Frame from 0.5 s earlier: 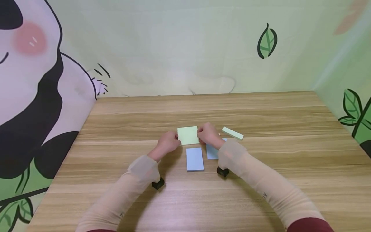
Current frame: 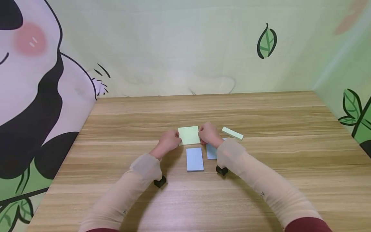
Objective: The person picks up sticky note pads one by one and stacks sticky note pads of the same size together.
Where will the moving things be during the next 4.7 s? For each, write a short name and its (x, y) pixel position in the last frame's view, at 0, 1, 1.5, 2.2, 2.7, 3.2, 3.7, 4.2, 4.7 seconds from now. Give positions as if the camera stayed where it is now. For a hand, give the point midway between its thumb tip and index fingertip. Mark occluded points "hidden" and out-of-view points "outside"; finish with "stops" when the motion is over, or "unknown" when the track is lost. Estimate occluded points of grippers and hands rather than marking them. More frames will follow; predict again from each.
blue square sticky note pad: (213, 151) (213, 151) (213, 151) (213, 151) (219, 149) (220, 152) (222, 153) (225, 152) (226, 152)
left hand: (178, 137) (185, 134) (196, 137) (202, 145) (204, 145) (206, 146) (209, 155) (209, 152) (208, 151)
right hand: (197, 134) (205, 135) (208, 138) (211, 135) (213, 137) (217, 138) (214, 138) (219, 138) (221, 138)

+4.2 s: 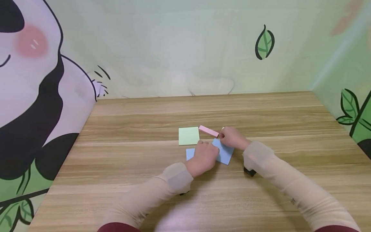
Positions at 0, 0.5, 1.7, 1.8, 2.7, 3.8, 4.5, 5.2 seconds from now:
right hand: (218, 139) (220, 138) (226, 142) (226, 142) (228, 146) (229, 148) (231, 149) (221, 143)

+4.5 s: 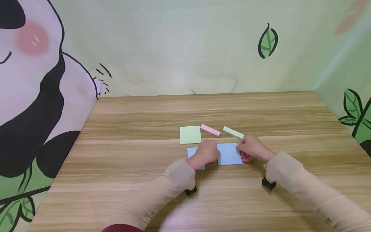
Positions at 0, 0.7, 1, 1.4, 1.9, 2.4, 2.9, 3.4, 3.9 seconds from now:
blue square sticky note pad: (230, 154) (229, 154) (228, 154) (227, 154) (227, 154) (225, 151) (219, 144) (213, 140) (205, 135)
left hand: (211, 153) (210, 152) (208, 151) (203, 149) (198, 147) (195, 147) (191, 145) (186, 141) (182, 139)
right hand: (233, 148) (223, 142) (220, 144) (218, 147) (217, 146) (217, 144) (212, 137) (205, 133) (199, 129)

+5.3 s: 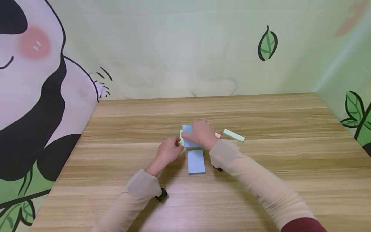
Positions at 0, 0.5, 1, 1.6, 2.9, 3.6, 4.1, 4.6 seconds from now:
right hand: (187, 130) (186, 131) (185, 130) (184, 131) (200, 134) stops

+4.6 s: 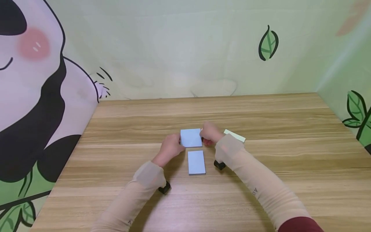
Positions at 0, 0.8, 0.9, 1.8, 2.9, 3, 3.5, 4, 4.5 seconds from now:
left hand: (180, 144) (181, 143) (181, 143) (181, 144) (194, 137) (195, 137) (198, 140) (201, 139) (202, 141)
right hand: (199, 135) (199, 135) (199, 135) (205, 127) (212, 129) stops

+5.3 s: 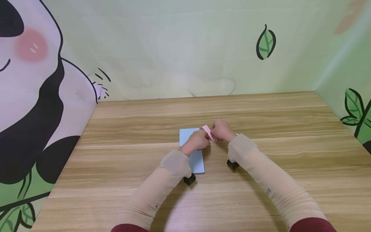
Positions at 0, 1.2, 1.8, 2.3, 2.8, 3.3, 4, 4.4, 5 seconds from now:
narrow pink sticky note pad: (209, 133) (211, 134) (212, 136) (214, 139) (214, 140) (215, 140) (215, 142) (215, 142) hidden
left hand: (204, 142) (204, 136) (206, 138) (207, 140) (205, 140) (206, 139) (205, 138) (210, 136) (220, 139)
right hand: (210, 132) (210, 130) (211, 132) (212, 134) (213, 132) (213, 133) (215, 133) (221, 131) (225, 126)

